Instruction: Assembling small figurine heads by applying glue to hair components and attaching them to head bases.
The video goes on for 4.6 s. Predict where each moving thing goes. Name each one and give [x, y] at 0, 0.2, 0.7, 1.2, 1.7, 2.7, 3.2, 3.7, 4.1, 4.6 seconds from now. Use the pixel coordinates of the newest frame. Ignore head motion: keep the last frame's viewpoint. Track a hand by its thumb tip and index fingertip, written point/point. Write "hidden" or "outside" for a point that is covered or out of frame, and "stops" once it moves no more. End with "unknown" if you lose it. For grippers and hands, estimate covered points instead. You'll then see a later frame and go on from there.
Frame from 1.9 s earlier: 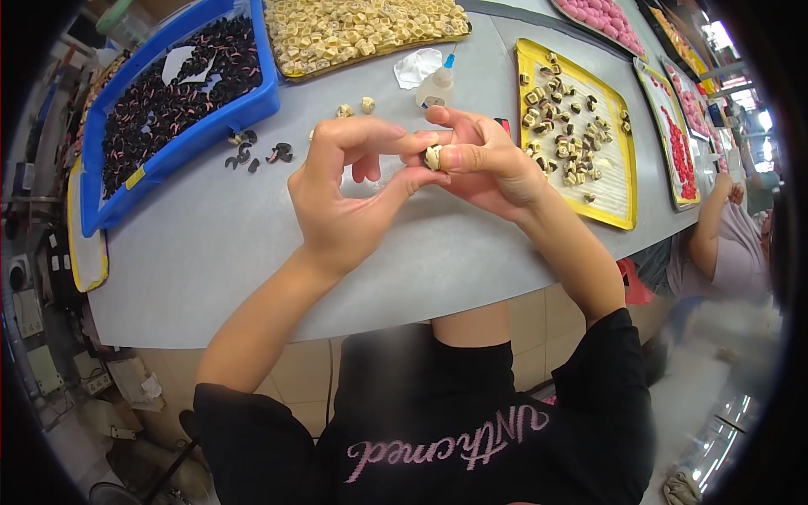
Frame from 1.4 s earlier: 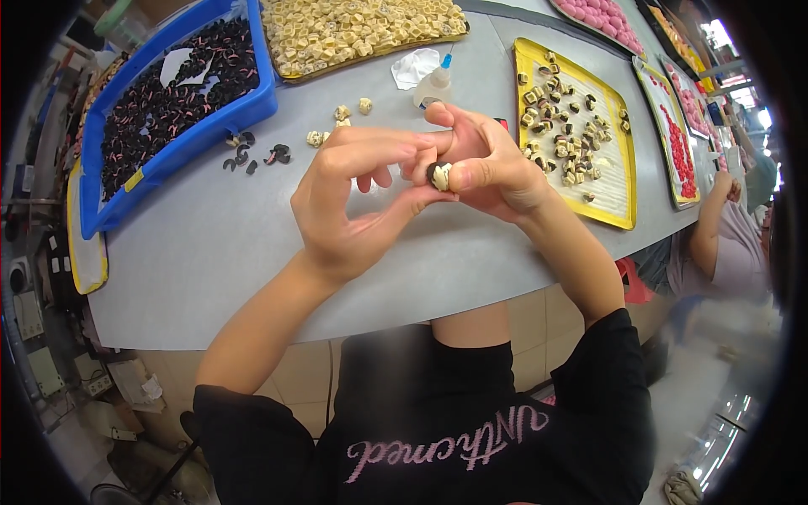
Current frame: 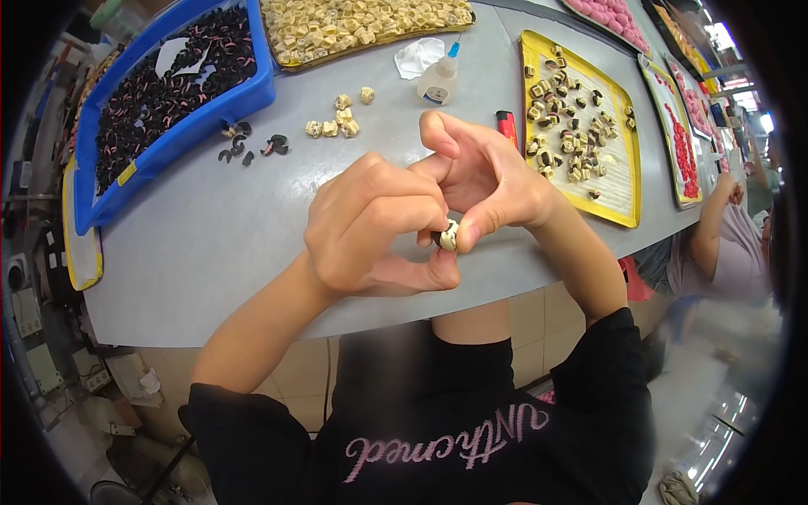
cream figurine head with black hair: [447, 235] [445, 236] [442, 239] [439, 238] [439, 235] [356, 185] [369, 201] [371, 167] [380, 192] [391, 185]
left hand: [448, 226]/[439, 212] [450, 229]/[437, 214] [448, 232]/[438, 219] [445, 231]/[434, 218] [446, 228]/[436, 214] [357, 187]/[360, 158] [405, 200]/[382, 187] [358, 174]/[364, 144] [377, 196]/[375, 175] [392, 198]/[397, 172]

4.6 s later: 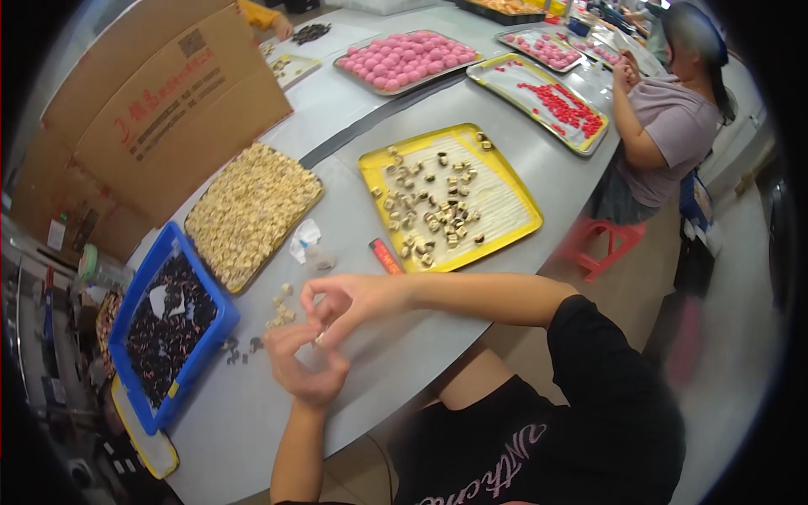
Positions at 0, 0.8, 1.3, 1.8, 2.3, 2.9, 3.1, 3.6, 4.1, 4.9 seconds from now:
cream figurine head with black hair: [318, 340] [361, 239] hidden hidden hidden hidden hidden hidden hidden hidden
left hand: [328, 344]/[313, 333] [348, 326]/[326, 311] [328, 332]/[323, 321] [271, 305]/[291, 293] [287, 303]/[308, 298] [300, 305]/[296, 311] [302, 307]/[295, 318] [308, 302]/[298, 304] [310, 298]/[298, 307] [309, 293]/[291, 307]
right hand: [330, 346]/[312, 317] [366, 260]/[367, 219] [382, 169]/[391, 146] [329, 313]/[296, 301] [335, 348]/[305, 334] [335, 348]/[306, 332] [337, 350]/[306, 334] [339, 342]/[308, 330] [337, 343]/[305, 326] [339, 337]/[299, 317]

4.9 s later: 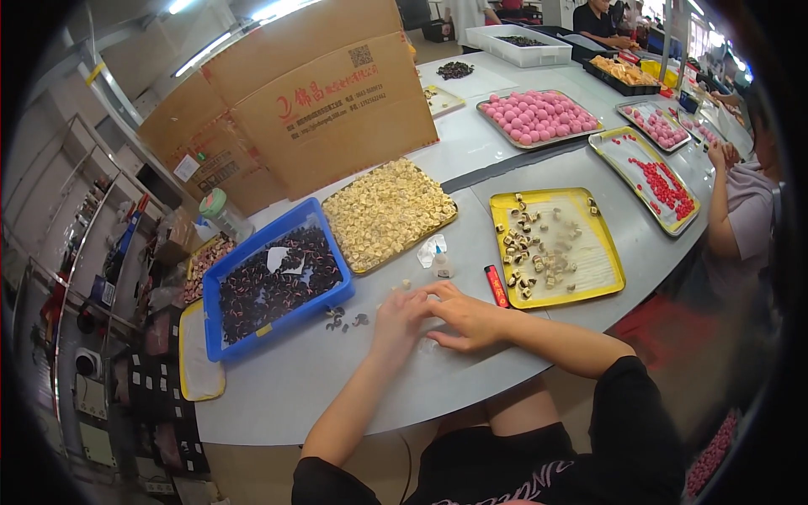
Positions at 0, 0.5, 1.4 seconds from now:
left hand: [427, 295]/[407, 302] [431, 299]/[416, 309] [421, 320]/[430, 331]
right hand: [436, 340]/[411, 312] [442, 346]/[419, 327] [468, 389]/[455, 371]

